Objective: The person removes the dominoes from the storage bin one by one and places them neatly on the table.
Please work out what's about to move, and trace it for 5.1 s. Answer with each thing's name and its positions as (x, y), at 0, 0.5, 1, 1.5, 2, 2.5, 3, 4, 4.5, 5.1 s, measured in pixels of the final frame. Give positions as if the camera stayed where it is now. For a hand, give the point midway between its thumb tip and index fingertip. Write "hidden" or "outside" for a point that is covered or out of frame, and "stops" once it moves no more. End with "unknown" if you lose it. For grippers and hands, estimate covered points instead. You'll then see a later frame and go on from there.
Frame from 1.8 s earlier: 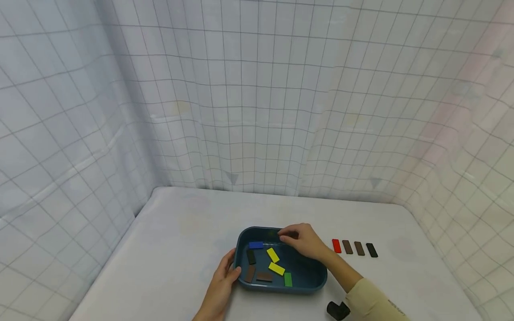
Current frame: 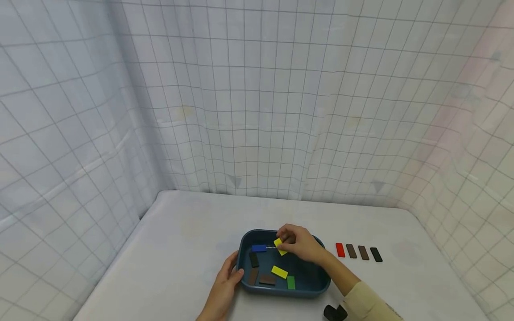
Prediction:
yellow domino: (280, 246) (288, 242) (297, 240) (312, 241) (331, 248) (339, 259) (344, 270) stops
right hand: (269, 243) (276, 239) (286, 236) (302, 235) (320, 241) (328, 254) (332, 265) (330, 255) (311, 243) (277, 248)

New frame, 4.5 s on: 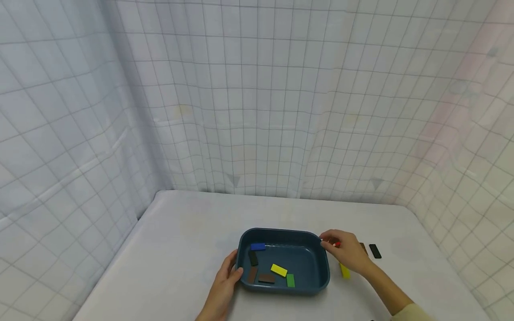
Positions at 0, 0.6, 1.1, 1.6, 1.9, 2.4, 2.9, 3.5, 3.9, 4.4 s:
yellow domino: (279, 270) (279, 270) (277, 269) (280, 265) (278, 264) (279, 256) (284, 253) (300, 249) (313, 249) (327, 250)
right hand: (311, 241) (277, 247) (266, 264) (269, 265) (269, 262) (270, 254) (276, 251) (291, 247) (305, 246) (319, 248)

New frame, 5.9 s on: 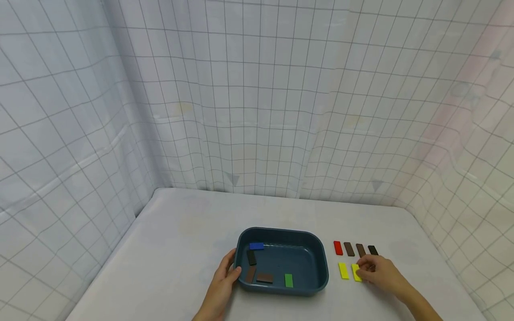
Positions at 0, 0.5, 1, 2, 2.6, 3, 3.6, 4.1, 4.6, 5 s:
green domino: (288, 280) (288, 280) (288, 280) (288, 280) (288, 280) (287, 278) (291, 268) (303, 263) (323, 259) (339, 261)
right hand: (347, 269) (342, 261) (327, 247) (285, 257) (275, 277) (275, 278) (276, 265) (289, 258) (310, 254) (327, 255)

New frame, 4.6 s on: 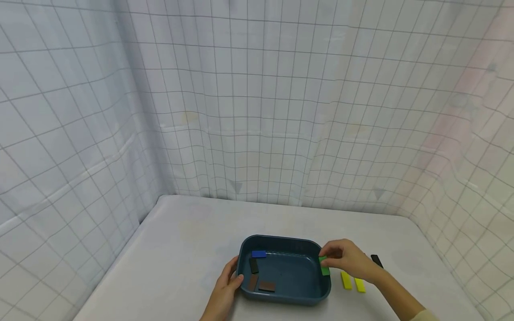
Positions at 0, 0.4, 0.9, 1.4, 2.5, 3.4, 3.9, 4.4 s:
green domino: (324, 266) (341, 268) (360, 276) (372, 285) stops
right hand: (312, 261) (329, 262) (347, 270) (359, 278) (356, 274) (315, 253) (286, 260) (267, 271)

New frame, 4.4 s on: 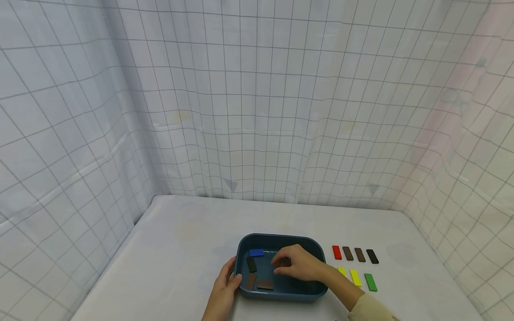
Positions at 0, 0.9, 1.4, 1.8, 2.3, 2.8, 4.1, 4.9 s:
brown domino: (265, 284) (267, 279) (266, 269) (272, 262) (289, 256) (305, 252) (366, 266) (385, 282)
right hand: (264, 268) (260, 278) (259, 270) (265, 261) (281, 256) (297, 251) (356, 266) (375, 281)

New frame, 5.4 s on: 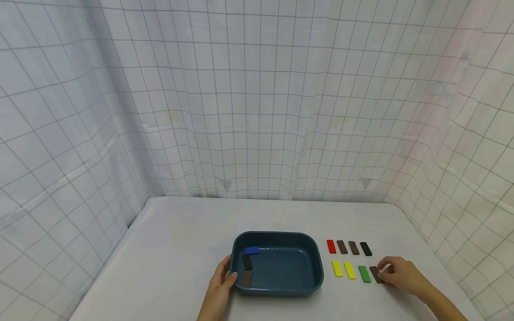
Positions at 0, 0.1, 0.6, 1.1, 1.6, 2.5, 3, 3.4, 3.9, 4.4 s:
right hand: (368, 273) (369, 272) (358, 260) (340, 249) (324, 244) (286, 241) (259, 249) (244, 248) stops

